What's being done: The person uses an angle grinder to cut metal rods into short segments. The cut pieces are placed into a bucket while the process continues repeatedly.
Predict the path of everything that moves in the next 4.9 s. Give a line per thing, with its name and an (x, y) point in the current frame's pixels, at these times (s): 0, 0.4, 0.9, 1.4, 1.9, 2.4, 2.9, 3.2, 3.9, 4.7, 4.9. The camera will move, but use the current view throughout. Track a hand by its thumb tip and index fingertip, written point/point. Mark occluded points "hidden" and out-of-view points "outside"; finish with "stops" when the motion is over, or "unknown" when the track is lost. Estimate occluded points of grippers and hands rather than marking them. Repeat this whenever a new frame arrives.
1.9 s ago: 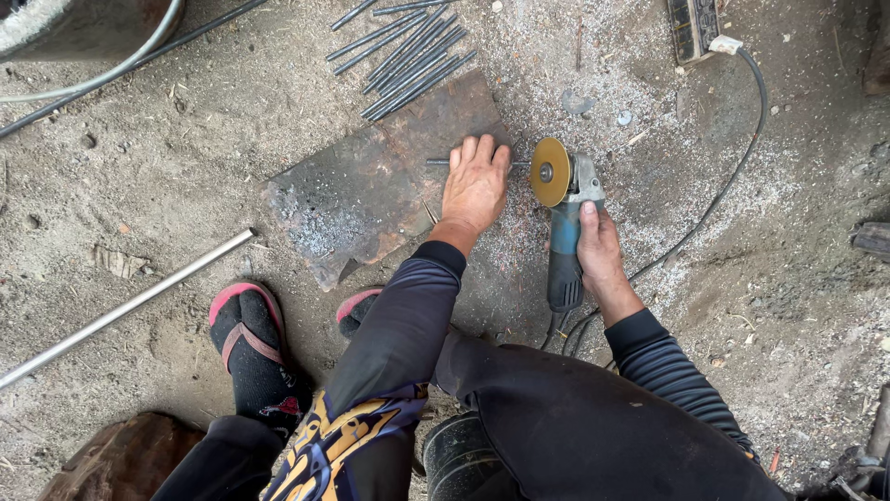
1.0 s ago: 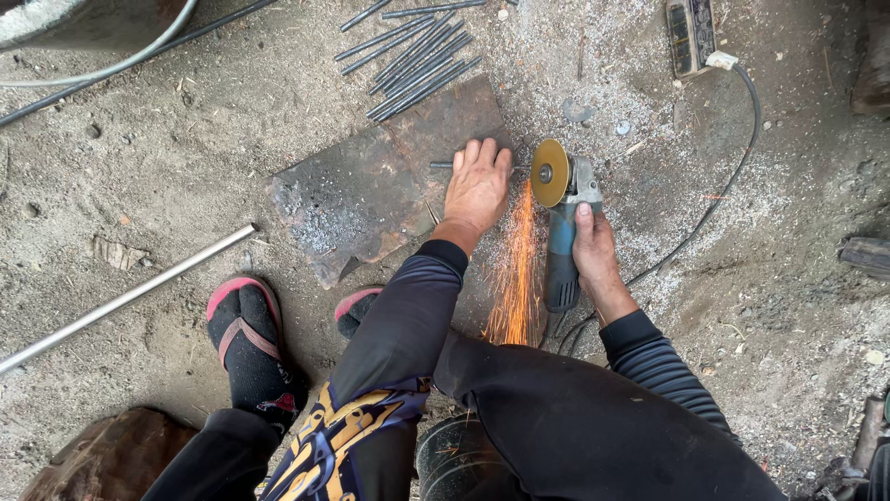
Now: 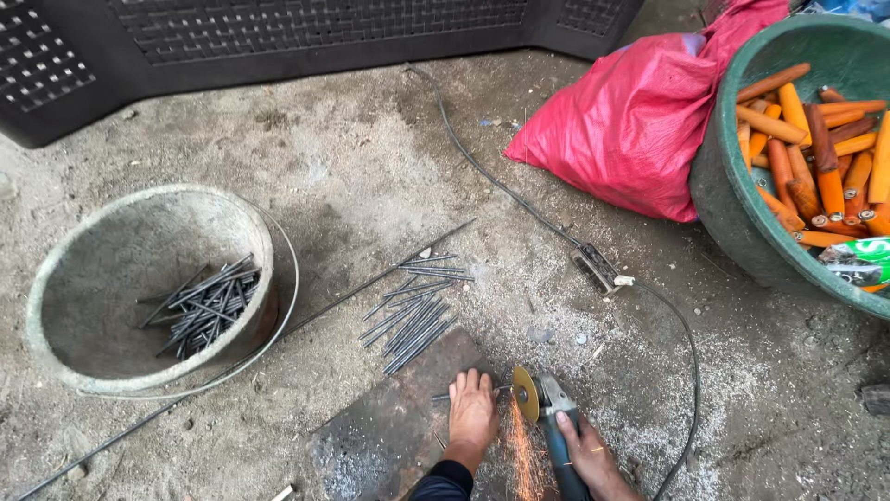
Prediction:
blue angle grinder with yellow disc: (555, 422) (556, 413) (560, 431) (560, 429) (562, 422) (562, 418) (563, 420) (561, 436) (576, 442) stops
short dark metal rod piece: (470, 392) (476, 383) (479, 391) (481, 385) (482, 380) (483, 379) (484, 383) (483, 378) (243, 257) hidden hidden
long thin dark metal rod: (250, 356) (250, 356) (250, 356) (250, 356) (250, 356) (250, 356) (250, 356) (250, 356) (250, 356) (250, 345) (249, 379)
left hand: (491, 398)/(489, 385) (498, 386)/(494, 375) (501, 394)/(498, 381) (499, 402)/(499, 381) (499, 387)/(499, 371) (501, 390)/(501, 371) (500, 390)/(502, 378) (499, 391)/(500, 375) (329, 335)/(317, 306) (306, 331)/(297, 317) (293, 349)/(291, 341)
right hand: (565, 412)/(561, 421) (565, 407)/(562, 415) (571, 426)/(567, 434) (571, 412)/(566, 415) (570, 408)/(565, 411) (572, 407)/(567, 410) (573, 409)/(564, 413) (573, 423)/(560, 433) (598, 413)/(567, 423) stops

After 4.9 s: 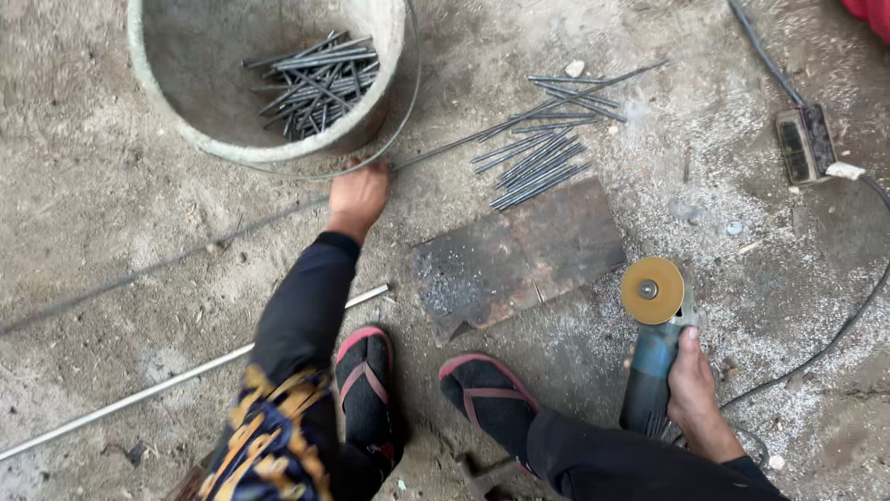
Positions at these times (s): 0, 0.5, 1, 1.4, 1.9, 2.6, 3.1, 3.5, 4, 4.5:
blue angle grinder with yellow disc: (655, 344) (681, 430) (685, 378) (678, 390) (682, 340) (700, 380) (694, 382) (694, 385) (685, 389) (613, 408)
long thin dark metal rod: (331, 195) (322, 410) (316, 383) (328, 405) (338, 404) (346, 416) stops
left hand: (375, 173)/(374, 164) (281, 420)/(269, 417) (422, 366)/(399, 333) (426, 358)/(406, 363) (415, 371)/(403, 367) (424, 375)/(415, 368) (425, 379)/(418, 375) (425, 380)/(420, 376) (426, 380)/(421, 373) (434, 376)/(430, 373)
right hand: (696, 324)/(652, 325) (732, 435)/(676, 419) (746, 382)/(674, 361) (740, 391)/(666, 367) (742, 341)/(676, 310) (762, 388)/(697, 349) (758, 390)/(691, 350) (759, 391)/(689, 353) (742, 389)/(675, 364) (623, 404)/(619, 388)

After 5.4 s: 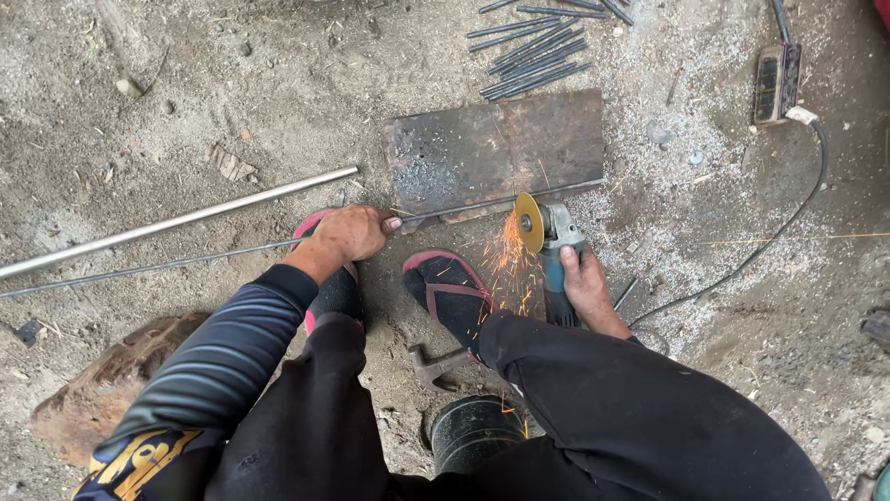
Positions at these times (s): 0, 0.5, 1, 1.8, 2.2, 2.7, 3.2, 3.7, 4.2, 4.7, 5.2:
blue angle grinder with yellow disc: (555, 253) (561, 244) (561, 238) (562, 235) (560, 235) (560, 241) (577, 202) (660, 210) (649, 232) (640, 232) (639, 234)
long thin dark metal rod: (292, 242) (293, 240) (294, 239) (296, 239) (294, 240) (296, 238) (276, 246) (297, 231) (320, 230) (327, 231) (330, 229)
left hand: (397, 219)/(388, 220) (399, 219)/(389, 222) (400, 219)/(390, 222) (402, 220)/(391, 222) (400, 220)/(391, 222) (400, 220)/(392, 220) (302, 221)/(289, 208) (304, 234)/(296, 231) (361, 221)/(354, 218) (354, 223)/(347, 227) (354, 223)/(347, 223)
right hand: (565, 248)/(565, 240) (571, 237)/(563, 233) (572, 230)/(565, 231) (574, 229)/(567, 228) (574, 229)/(565, 227) (571, 240)/(567, 235) (609, 172)/(573, 177) (725, 206)/(661, 174) (709, 227)/(647, 201) (697, 228)/(638, 202) (696, 229)/(638, 205)

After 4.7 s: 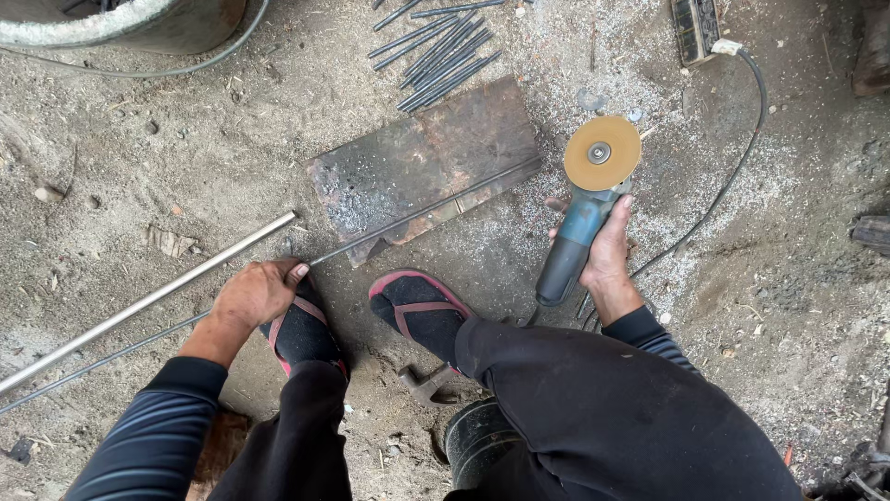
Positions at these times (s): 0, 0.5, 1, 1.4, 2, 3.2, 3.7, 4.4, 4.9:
blue angle grinder with yellow disc: (584, 212) (584, 213) (583, 216) (519, 244) (511, 243) (516, 228) stops
long thin dark metal rod: (278, 281) (280, 280) (274, 277) (266, 284) (262, 286) (213, 305) (220, 307) stops
right hand: (635, 197)/(576, 182) (635, 198)/(577, 184) (634, 204)/(573, 201) (530, 235)/(525, 225) (522, 236)/(524, 226) (527, 218)/(524, 216) stops

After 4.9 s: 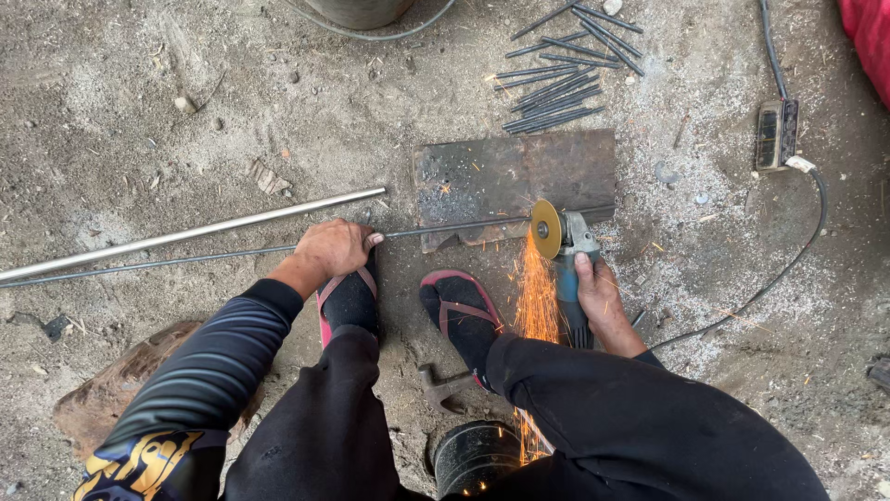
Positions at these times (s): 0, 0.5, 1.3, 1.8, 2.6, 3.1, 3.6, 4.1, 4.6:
blue angle grinder with yellow disc: (566, 264) (571, 263) (659, 245) (658, 261) (652, 261) (579, 276) (569, 280) (574, 263) (572, 262)
long thin dark metal rod: (299, 248) (286, 250) (331, 244) (345, 247) (346, 243) (332, 243) (326, 243) (305, 240) (293, 246)
left hand: (379, 234)/(369, 240) (380, 234)/(368, 236) (400, 231)/(388, 231) (427, 232)/(414, 237) (430, 229)/(409, 237) (431, 228)/(406, 238) (431, 226)/(411, 233) stops
right hand: (581, 257)/(573, 256) (590, 246)/(569, 250) (715, 237)/(670, 214) (711, 254)/(666, 235) (703, 254)/(653, 237) (598, 267)/(582, 262) (580, 272)/(579, 265) (587, 254)/(581, 255) (584, 253)/(584, 253)

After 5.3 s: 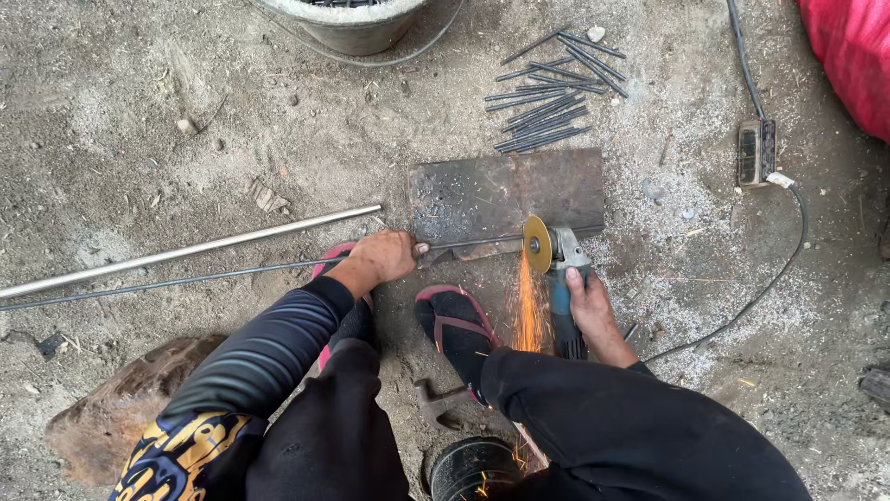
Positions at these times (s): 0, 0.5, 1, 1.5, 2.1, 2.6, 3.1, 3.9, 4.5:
blue angle grinder with yellow disc: (560, 278) (560, 277) (563, 278) (562, 275) (565, 279) (584, 238) (641, 234) (638, 275) (633, 279)
long thin dark metal rod: (303, 263) (303, 265) (304, 264) (304, 261) (304, 267) (293, 270) (288, 263) (341, 271) (341, 268)
left hand: (421, 244)/(401, 247) (424, 246)/(403, 251) (428, 245)/(404, 255) (428, 247)/(403, 253) (427, 250)/(405, 258) (402, 243)/(389, 238) (339, 260)/(331, 254) (427, 250)/(398, 275) (427, 252)/(401, 269)
right hand: (571, 270)/(567, 264) (570, 267)/(570, 262) (574, 270)/(568, 269) (576, 268)/(571, 265) (579, 270)/(571, 271) (614, 219)/(584, 219) (698, 228)/(637, 206) (689, 271)/(633, 259) (686, 275)/(625, 264)

